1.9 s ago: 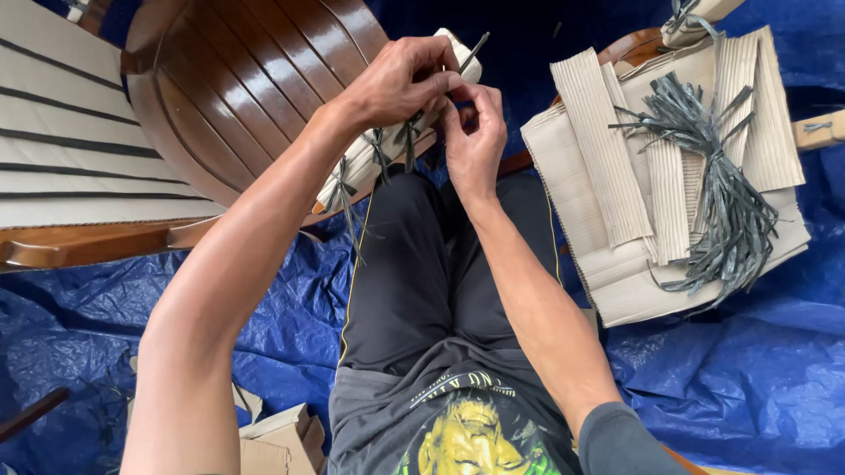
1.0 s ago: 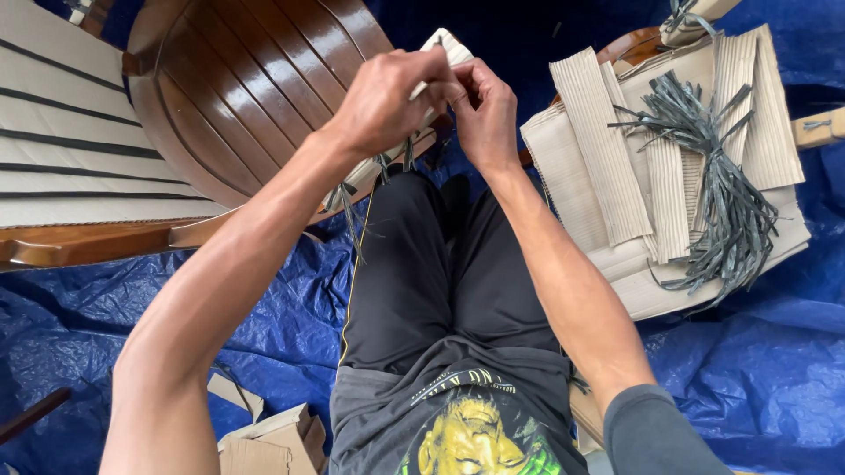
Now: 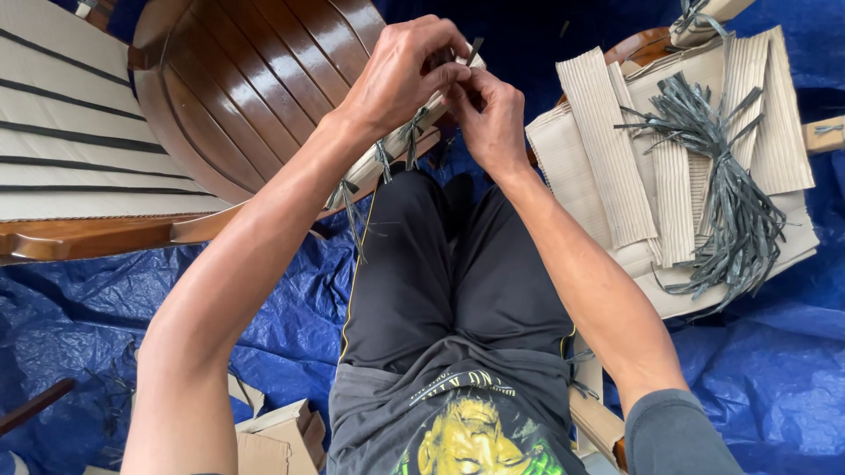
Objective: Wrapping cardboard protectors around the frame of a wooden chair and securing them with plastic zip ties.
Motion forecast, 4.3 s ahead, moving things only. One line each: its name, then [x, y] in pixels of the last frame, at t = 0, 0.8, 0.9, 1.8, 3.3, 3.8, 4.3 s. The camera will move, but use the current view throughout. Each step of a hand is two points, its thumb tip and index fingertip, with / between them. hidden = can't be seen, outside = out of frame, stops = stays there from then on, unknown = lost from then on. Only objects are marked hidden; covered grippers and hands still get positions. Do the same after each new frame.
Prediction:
grey plastic tie: [465, 63] [465, 80] [457, 89] [456, 88] [441, 102] stops
left hand: [465, 70]/[459, 51] [441, 90]/[448, 77] [442, 88]/[443, 78] [438, 72]/[440, 67] [435, 307]/[437, 301] [449, 295]/[450, 291] [439, 287]/[439, 283]
right hand: [445, 81]/[445, 83] [455, 88]/[453, 87] [452, 93]/[454, 89] [451, 81]/[464, 82] [434, 214]/[434, 208] [470, 146]/[472, 146] [686, 150]/[706, 144]

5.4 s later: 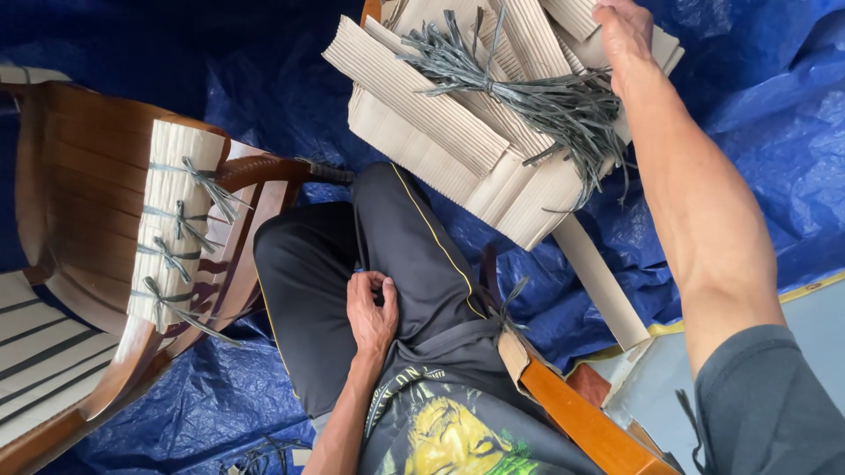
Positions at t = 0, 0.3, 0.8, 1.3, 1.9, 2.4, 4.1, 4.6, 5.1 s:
wide corrugated cardboard piece: hidden hidden hidden hidden [571, 38] [562, 45] [565, 40] [529, 60] [443, 148]
narrow corrugated cardboard strip: [578, 13] [585, 6] [639, 17] [615, 41] [591, 22] stops
left hand: [387, 279]/[382, 282] [386, 279]/[382, 283] [385, 279]/[380, 282] [385, 279]/[380, 283] [384, 276]/[380, 281] [384, 276]/[380, 281] [385, 279]/[382, 284] [384, 280]/[381, 285] [375, 204]/[375, 182]
right hand: [594, 14]/[598, 5] [604, 13]/outside [651, 30]/outside [624, 82]/[646, 48] [552, 90]/[567, 65] [564, 78]/[568, 84] [648, 15]/[651, 4] [594, 44]/[589, 43] [486, 124]/[480, 138]

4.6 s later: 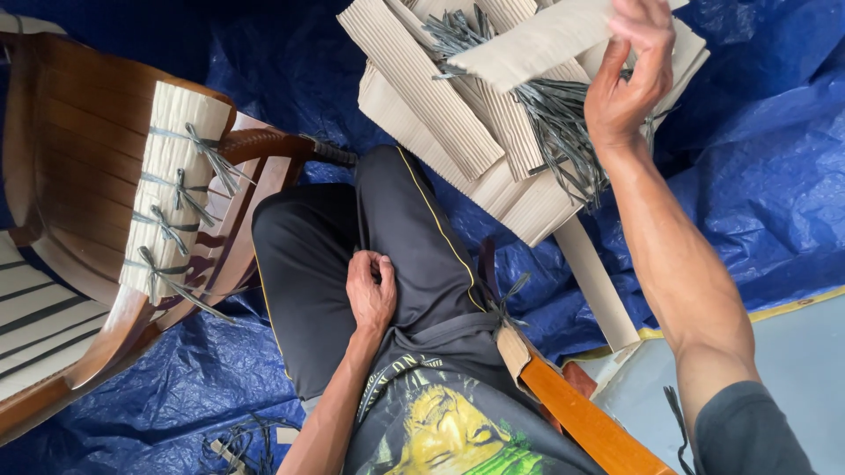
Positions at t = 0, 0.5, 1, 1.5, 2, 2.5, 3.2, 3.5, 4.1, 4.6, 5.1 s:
bundle of grey plastic ties: [541, 100] [541, 100] [541, 100] [541, 100] [541, 100] [541, 100] [541, 100] [541, 100] [541, 100] [450, 55] [242, 66]
wide corrugated cardboard piece: [554, 37] [460, 121] [312, 238] [116, 319] [111, 299] [122, 279] [140, 264] [146, 259] [151, 254] [167, 277] [156, 281]
left hand: [384, 257]/[380, 262] [386, 174]/[385, 153] [273, 263]/[249, 228] [103, 372]/[41, 354] [135, 321]/[54, 314] [144, 300]/[94, 303] [169, 266]/[126, 275] [175, 259]/[134, 272] [182, 261]/[143, 274] [198, 279]/[160, 289] [183, 280]/[146, 295]
right hand: [623, 24]/[620, 22] [507, 99]/[502, 112] [381, 240]/[307, 190] [203, 303]/[97, 289] [163, 279]/[81, 280] [175, 272]/[83, 229] [119, 158]/[130, 120] [221, 88]/[220, 53] outside [492, 35]/outside outside

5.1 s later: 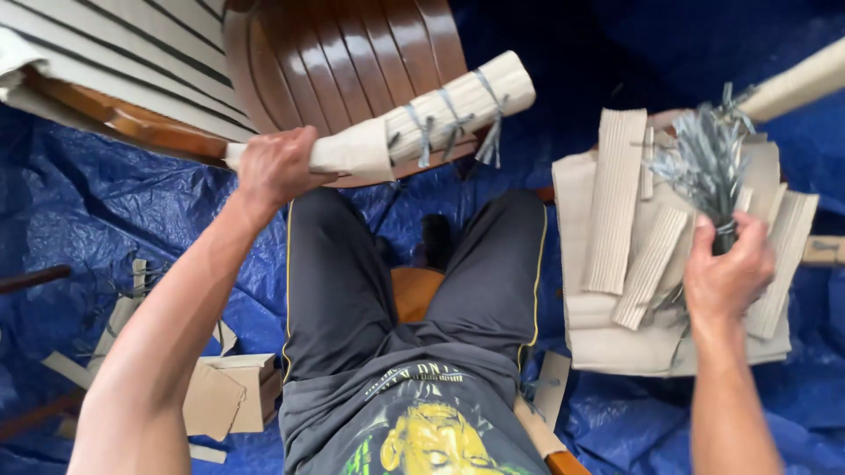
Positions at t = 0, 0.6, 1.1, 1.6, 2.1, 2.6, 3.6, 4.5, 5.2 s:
bundle of grey plastic ties: [720, 218] [250, 26] [165, 78] [224, 88] [229, 104] [229, 106] [221, 106] [227, 105] [229, 105]
wide corrugated cardboard piece: [323, 153] [281, 154] [292, 161] [287, 194] stops
left hand: [340, 173]/[304, 153] [362, 170]/[333, 147] [377, 172]/[351, 152] [332, 113]/[327, 107] [293, 85]/[298, 90] [290, 90]/[299, 95] [289, 96]/[294, 92] [307, 93]/[314, 90] [300, 93]/[309, 96]
right hand: [702, 230]/[730, 225] [335, 50]/[325, 25] [333, 94]/[333, 75] [344, 101]/[348, 84] [339, 118]/[342, 95] [336, 122]/[342, 100] stops

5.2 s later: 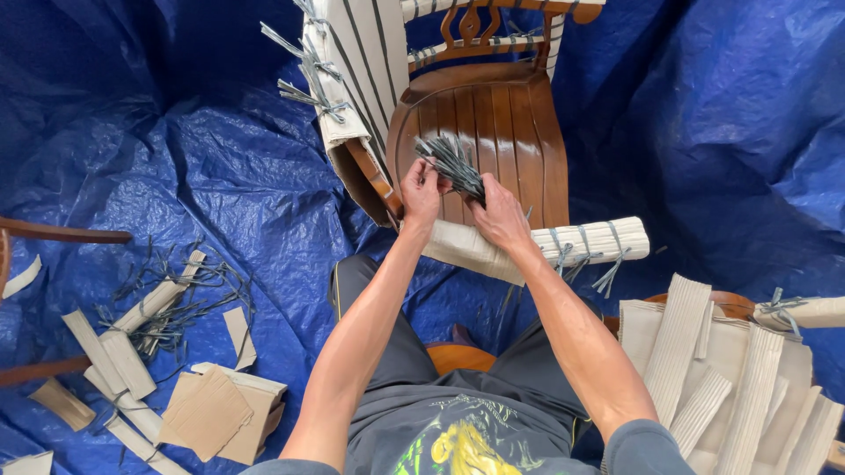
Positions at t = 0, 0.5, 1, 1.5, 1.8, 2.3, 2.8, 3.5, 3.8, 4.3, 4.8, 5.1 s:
bundle of grey plastic ties: [459, 173] [467, 171] [466, 174] [468, 175] [467, 179] [468, 172] [494, 156] stops
wide corrugated cardboard piece: [466, 248] [466, 248] [466, 248] [466, 248] [466, 248] [466, 248] [466, 248] [474, 222] stops
grey plastic tie: hidden [432, 161] [432, 158] [438, 158] [439, 149] [435, 125] [409, 150] [441, 290] [466, 256] stops
left hand: [436, 162]/[441, 166] [436, 162]/[442, 160] [436, 160]/[444, 151] [443, 163]/[451, 154] [441, 149]/[449, 140] [414, 134]/[431, 107] [381, 144]/[400, 126] [471, 244]/[481, 208] [476, 241]/[478, 213] [470, 236]/[476, 211] [483, 243]/[481, 212] [476, 241]/[480, 214]
right hand: [468, 195]/[479, 187] [473, 191]/[488, 187] [470, 190]/[487, 186] [474, 193]/[490, 188] [475, 195]/[489, 190] [475, 191]/[493, 179] [498, 179]/[496, 152] [447, 310]/[438, 314] [474, 247]/[470, 249] [477, 235]/[475, 238] [476, 235]/[475, 233] [476, 244]/[475, 248]

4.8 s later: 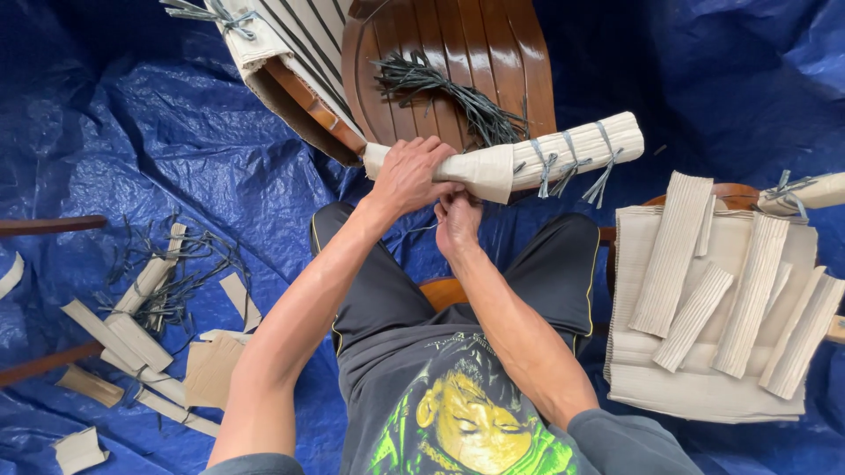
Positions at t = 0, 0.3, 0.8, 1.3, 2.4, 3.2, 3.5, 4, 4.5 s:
grey plastic tie: [444, 205] [443, 204] [450, 195] [455, 177] [457, 160] [460, 164] [468, 163] [455, 157] [466, 159]
left hand: [458, 189]/[452, 155] [451, 188]/[451, 158] [452, 184]/[449, 151] [456, 139]/[442, 154] [459, 144]/[465, 136] [469, 138]/[466, 116] [469, 147]/[463, 139] [452, 137]/[459, 123] [466, 142]/[454, 132]
right hand: [455, 180]/[453, 179] [454, 190]/[453, 195] [466, 176]/[457, 184] [463, 176]/[455, 182] [458, 176]/[459, 174] [461, 186]/[459, 197] [464, 187]/[461, 190] stops

